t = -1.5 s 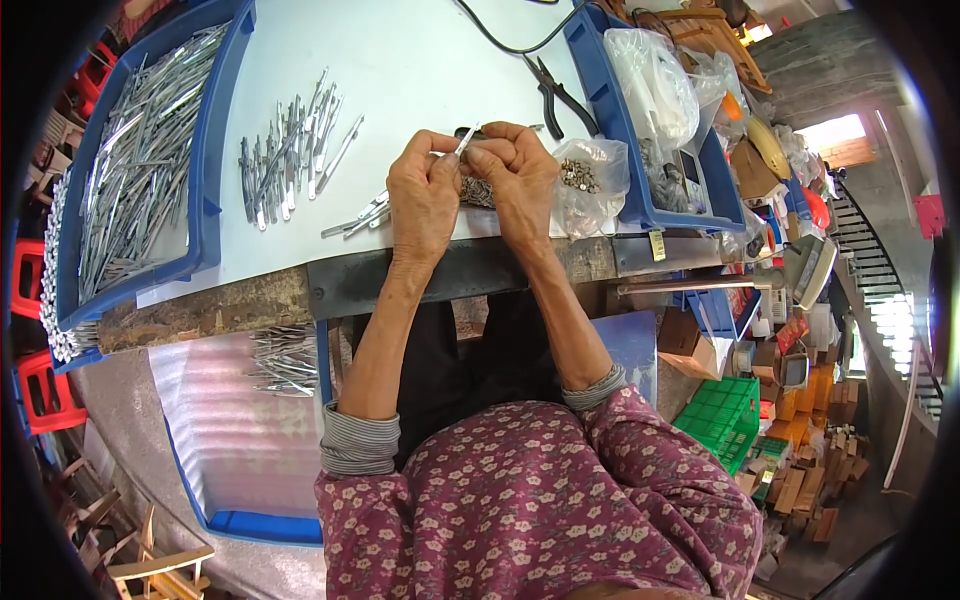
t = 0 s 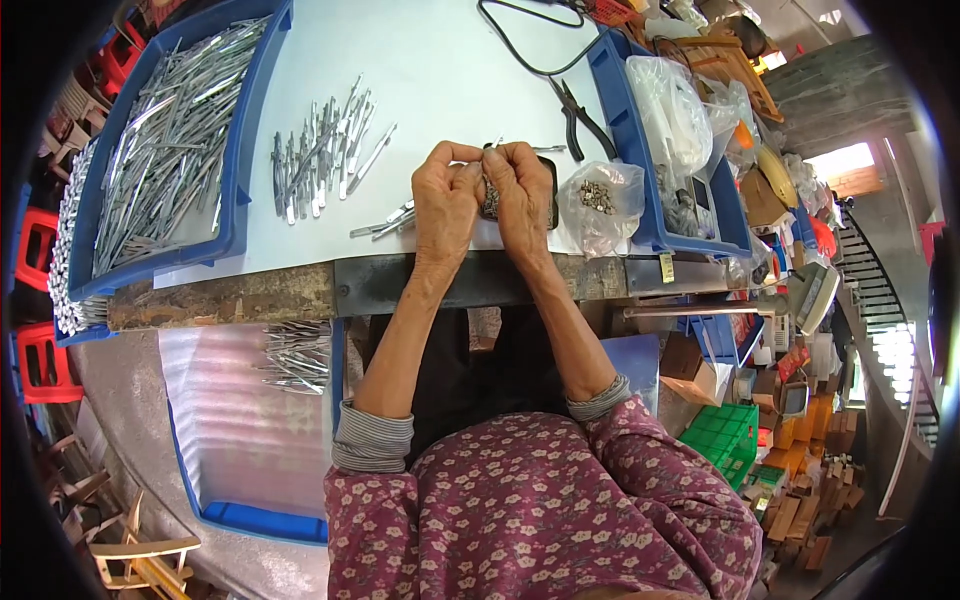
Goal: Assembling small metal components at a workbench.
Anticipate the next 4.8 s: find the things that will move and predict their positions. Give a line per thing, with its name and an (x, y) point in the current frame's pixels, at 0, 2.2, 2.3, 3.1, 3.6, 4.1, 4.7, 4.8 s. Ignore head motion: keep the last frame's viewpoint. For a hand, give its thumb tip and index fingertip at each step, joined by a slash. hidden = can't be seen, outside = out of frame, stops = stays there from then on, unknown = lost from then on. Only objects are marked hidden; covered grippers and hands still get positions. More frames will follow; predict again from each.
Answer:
thin silver metal strip: hidden (436, 160) (436, 159) (477, 127) (503, 147) stops
left hand: (480, 163)/(485, 163) (402, 187)/(402, 174) (404, 185)/(403, 174) (474, 159)/(476, 130) (497, 178)/(500, 161) (509, 178)/(509, 164) (502, 176)/(500, 159) (501, 177)/(499, 159)
right hand: (491, 151)/(491, 168) (534, 192)/(533, 186) (533, 192)/(532, 186) (514, 193)/(521, 191) (521, 185)/(523, 185) (517, 190)/(524, 184) stops

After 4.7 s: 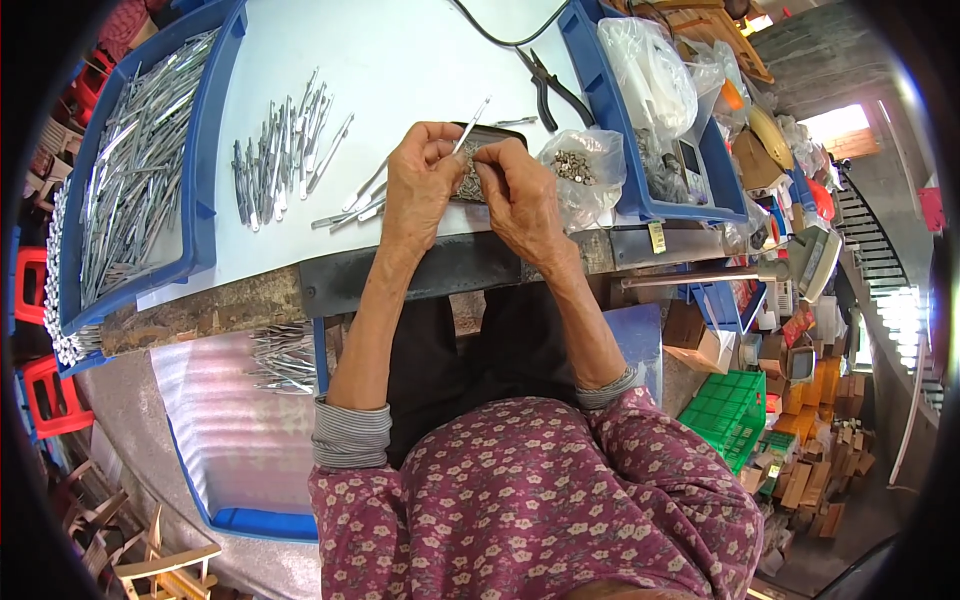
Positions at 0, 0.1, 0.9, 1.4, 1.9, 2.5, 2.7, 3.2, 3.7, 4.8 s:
thin silver metal strip: (468, 130) (467, 131) (469, 136) (473, 133) (476, 136) (477, 143) stops
left hand: (466, 155)/(463, 137) (465, 156)/(462, 138) (458, 154)/(464, 145) (457, 145)/(466, 149) (460, 148)/(467, 150) (465, 161)/(466, 165) stops
right hand: (483, 170)/(485, 160) (483, 171)/(485, 161) (487, 160)/(487, 158) (491, 144)/(482, 150) (491, 143)/(484, 150) (492, 146)/(485, 152) stops

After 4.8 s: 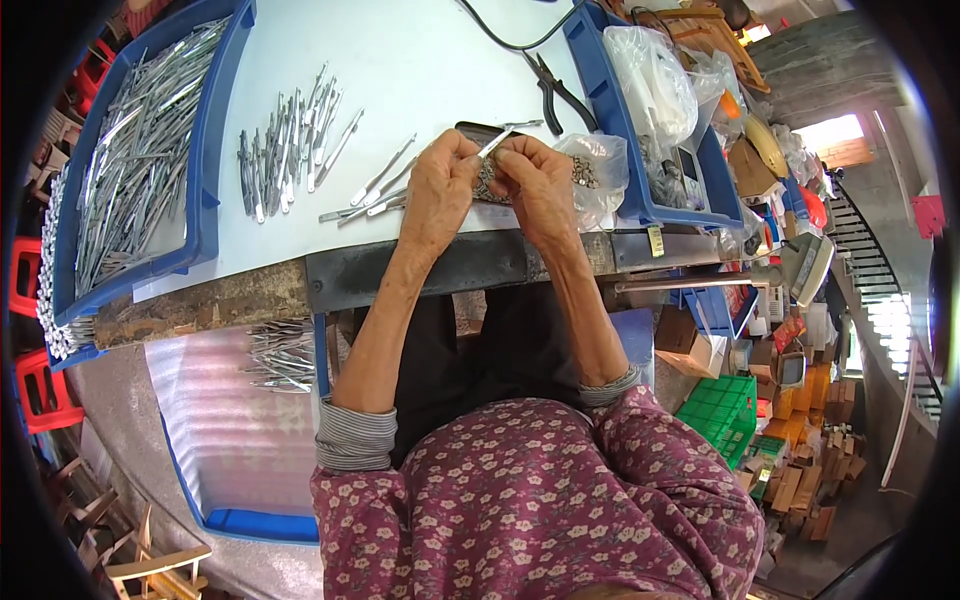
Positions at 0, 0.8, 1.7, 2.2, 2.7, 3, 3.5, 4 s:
left hand: (474, 160)/(472, 169) (480, 153)/(475, 156) (483, 164)/(483, 157) (484, 162)/(485, 159) (474, 160)/(477, 158) (475, 157)/(478, 155) (471, 152)/(473, 147) (468, 152)/(472, 147)
right hand: (501, 151)/(495, 156) (509, 141)/(502, 153) (584, 155)/(582, 153) (563, 171)/(564, 162) (571, 167)/(574, 167) (578, 161)/(580, 161) (486, 156)/(491, 145) (481, 155)/(490, 140)

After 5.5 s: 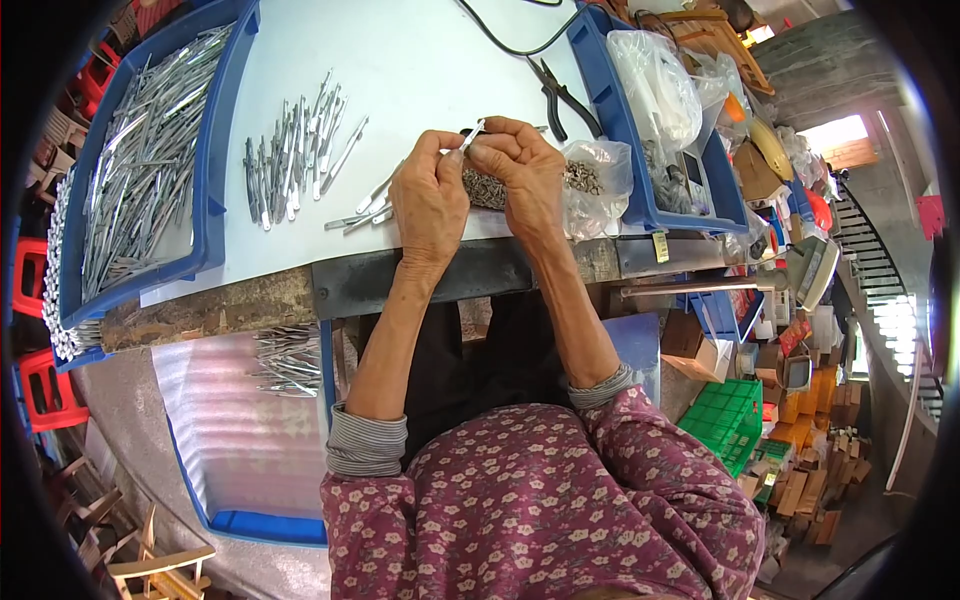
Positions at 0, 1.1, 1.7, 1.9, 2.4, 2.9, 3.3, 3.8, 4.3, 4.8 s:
thin silver metal strip: (468, 139) (466, 140) (457, 137) (427, 128) (350, 130) stops
thin silver metal strip: (382, 186) (382, 186) (382, 186) (382, 186) (382, 186) (382, 186) (409, 166) (408, 142) (465, 137) (487, 149)
left hand: (454, 154)/(459, 151) (452, 150)/(461, 146) (444, 145)/(450, 143) (421, 133)/(420, 129) (352, 135)/(360, 117) (390, 167)/(393, 149) (395, 180)/(395, 155) (400, 163)/(401, 134) (461, 148)/(470, 138) (487, 163)/(491, 158)
right hand: (479, 146)/(485, 126) (470, 143)/(466, 150) (465, 129)/(465, 154) (478, 147)/(477, 168) (508, 191)/(509, 197) (516, 185)/(515, 181) (499, 182)/(499, 177) (492, 178)/(500, 171) (508, 159)/(505, 164) (498, 162)/(491, 167)

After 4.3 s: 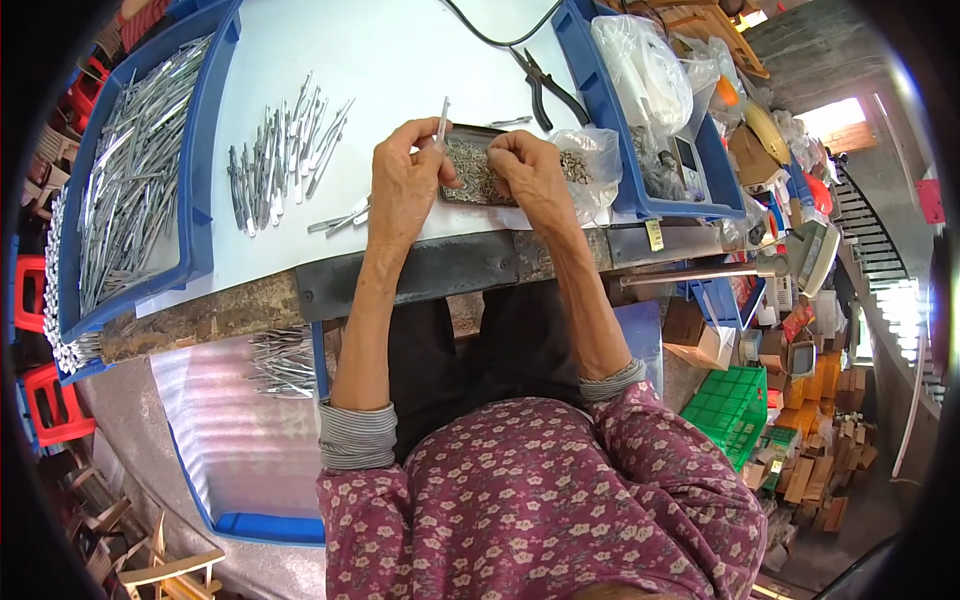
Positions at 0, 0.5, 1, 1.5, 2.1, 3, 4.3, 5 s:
thin silver metal strip: (441, 132) (465, 143) (467, 147) (468, 148) (470, 149) (474, 147) (479, 157) (476, 155)
left hand: (441, 144)/(450, 133) (469, 157)/(473, 152) (466, 163)/(470, 145) (466, 166)/(471, 146) (468, 167)/(471, 150) (471, 163)/(471, 156) stops
right hand: (492, 152)/(490, 157) (480, 156)/(474, 160) (477, 165)/(477, 164) (479, 165)/(474, 160) (480, 168)/(481, 161) (489, 156)/(486, 159) (490, 166)/(486, 173) (487, 157)/(483, 163)

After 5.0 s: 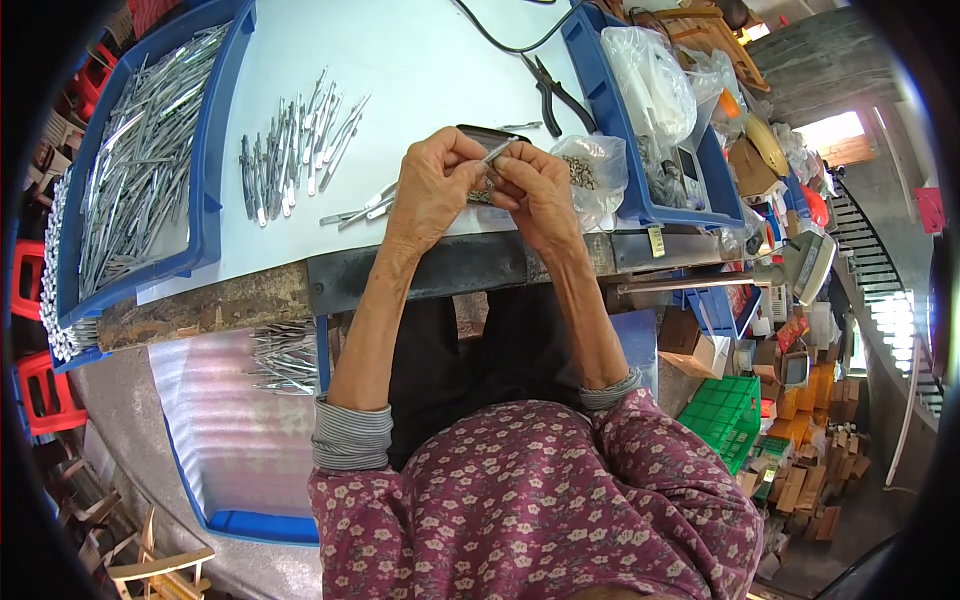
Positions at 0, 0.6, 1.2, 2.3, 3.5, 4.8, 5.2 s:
thin silver metal strip: (490, 156) (487, 157) (484, 152) (476, 154) (477, 154) (469, 148) (464, 145)
left hand: (480, 166)/(482, 163) (479, 167)/(478, 164) (472, 163)/(473, 163) (471, 156)/(476, 159) (464, 164)/(468, 161) (458, 160)/(465, 153) (455, 157)/(462, 151)
right hand: (500, 159)/(496, 164) (496, 164)/(494, 171) (491, 160)/(490, 166) (493, 134)/(492, 152) (565, 174)/(565, 163) (582, 164)/(587, 167) (492, 162)/(494, 154)

